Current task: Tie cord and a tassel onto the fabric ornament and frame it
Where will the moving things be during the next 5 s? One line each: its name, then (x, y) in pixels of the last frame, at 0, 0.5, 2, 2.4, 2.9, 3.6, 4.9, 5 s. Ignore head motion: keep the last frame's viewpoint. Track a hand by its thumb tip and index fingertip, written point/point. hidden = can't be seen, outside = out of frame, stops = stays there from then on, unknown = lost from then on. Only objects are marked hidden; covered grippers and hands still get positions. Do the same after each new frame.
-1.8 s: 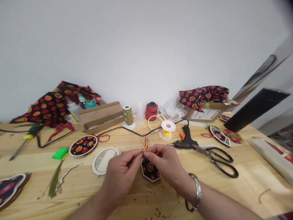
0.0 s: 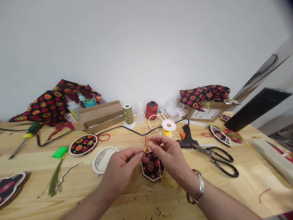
left hand: (145, 153)/(149, 157) (146, 155)/(151, 159) (145, 153)/(149, 156) (144, 155)/(150, 153) (145, 152)/(149, 154) (146, 153)/(149, 163) (146, 154)/(148, 163) (146, 155)/(148, 166)
right hand: (150, 145)/(149, 140) (148, 147)/(150, 151) (148, 151)/(146, 156) (150, 152)/(146, 156) (150, 147)/(148, 151) (147, 147)/(149, 155) (146, 150)/(146, 161) (146, 151)/(146, 159)

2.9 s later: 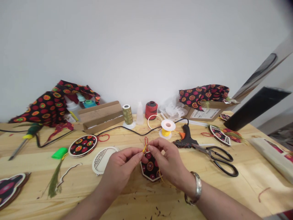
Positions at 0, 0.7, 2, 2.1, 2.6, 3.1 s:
left hand: (144, 152)/(148, 154) (146, 153)/(149, 163) (146, 154)/(147, 163) (146, 155)/(147, 166) (146, 155)/(147, 166) (146, 154)/(148, 163)
right hand: (150, 147)/(148, 151) (147, 147)/(149, 155) (145, 150)/(145, 161) (145, 151)/(146, 159) (147, 148)/(150, 153) (149, 146)/(154, 151)

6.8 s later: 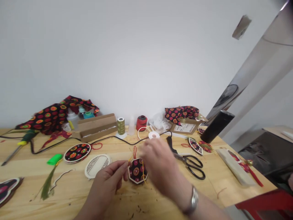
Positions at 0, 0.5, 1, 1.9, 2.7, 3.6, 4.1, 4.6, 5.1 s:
octagonal wood-framed fabric ornament with red loop: (137, 170) (137, 170) (137, 170) (137, 170) (137, 170) (138, 170) (130, 184) stops
green tassel with yellow loop: (130, 163) (129, 155) (129, 156) (143, 183) (143, 184) (117, 146) stops
thin pale wooden ring: (143, 133) (143, 133) (143, 133) (131, 128) hidden hidden hidden (135, 144) (131, 126)
left hand: (130, 163)/(131, 169) (128, 156)/(130, 160) (129, 156)/(130, 162) (139, 181)/(142, 188) (139, 183)/(141, 191) (117, 150)/(118, 149) stops
right hand: (149, 149)/(143, 144) (155, 138)/(148, 131) (153, 131)/(151, 123) (139, 127)/(141, 131) (134, 143)/(135, 142) (141, 172)/(141, 159) (133, 181)/(135, 167) (139, 146)/(137, 149) (137, 121)/(133, 119)

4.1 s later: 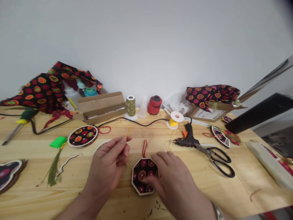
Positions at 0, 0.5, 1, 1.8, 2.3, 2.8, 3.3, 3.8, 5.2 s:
green tassel with yellow loop: (127, 135) (127, 135) (128, 135) (130, 137) (133, 140) (156, 164) outside outside (116, 173)
long yellow cord: (171, 144) (171, 144) (171, 144) (171, 128) (162, 125) (164, 126) stops
thin pale wooden ring: hidden (148, 131) (144, 107) hidden hidden hidden hidden hidden hidden
left hand: (128, 140)/(130, 139) (128, 139)/(131, 139) (130, 140)/(132, 139) (131, 140)/(134, 140) (135, 142)/(139, 143) (157, 166)/(159, 185) unknown
right hand: (149, 175)/(150, 158) (154, 133)/(151, 136) (152, 101)/(146, 99) (175, 128)/(173, 133) (161, 121)/(159, 127) (153, 158)/(156, 166) outside outside (151, 200)/(151, 159)

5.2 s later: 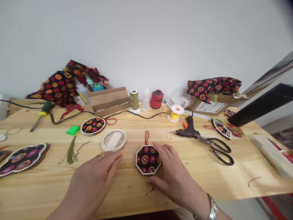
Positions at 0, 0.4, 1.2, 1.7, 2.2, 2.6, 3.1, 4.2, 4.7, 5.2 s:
octagonal wood-framed fabric ornament with red loop: (148, 159) (148, 160) (152, 169) (156, 175) (158, 177) (158, 178) (154, 178) (154, 172) (154, 174) (153, 174)
green tassel with yellow loop: (122, 155) (128, 155) (112, 166) stops
left hand: (119, 159)/(120, 155) (125, 158)/(130, 146) (148, 164)/(153, 157) (151, 172)/(155, 159) (153, 174)/(155, 156) (151, 170)/(158, 162) (148, 168)/(151, 173) (157, 177)/(157, 161) (154, 169)/(155, 154) (157, 174)/(160, 161)
right hand: (152, 178)/(152, 144) (151, 174)/(151, 143) (158, 183)/(167, 143) (164, 160)/(163, 164) (167, 160)/(164, 164) (166, 158)/(163, 160) (177, 177)/(166, 172) (166, 173)/(164, 171) (164, 172)/(161, 174) (163, 170)/(162, 172)

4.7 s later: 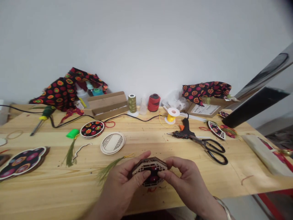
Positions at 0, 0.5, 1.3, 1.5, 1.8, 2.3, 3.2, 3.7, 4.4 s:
octagonal wood-framed fabric ornament with red loop: (150, 173) (149, 173) (79, 160) (61, 164) (71, 167) (133, 148) (142, 137) stops
green tassel with yellow loop: (110, 167) (110, 167) (110, 167) (110, 167) (109, 169) (156, 139) (155, 145) (153, 142) (152, 145)
left hand: (150, 168)/(151, 154) (152, 172)/(156, 160) (87, 152)/(85, 144) (70, 153)/(67, 146) (79, 160)/(77, 144) (135, 142)/(138, 135) (146, 132)/(148, 128) (147, 134)/(150, 131) (147, 135)/(150, 129)
right hand: (159, 170)/(157, 172) (159, 169)/(158, 171) (154, 155)/(156, 163) (135, 159)/(138, 165) (127, 157)/(125, 159) (161, 140)/(159, 136) (149, 133)/(149, 134) (151, 131)/(151, 135) (150, 133)/(151, 138)

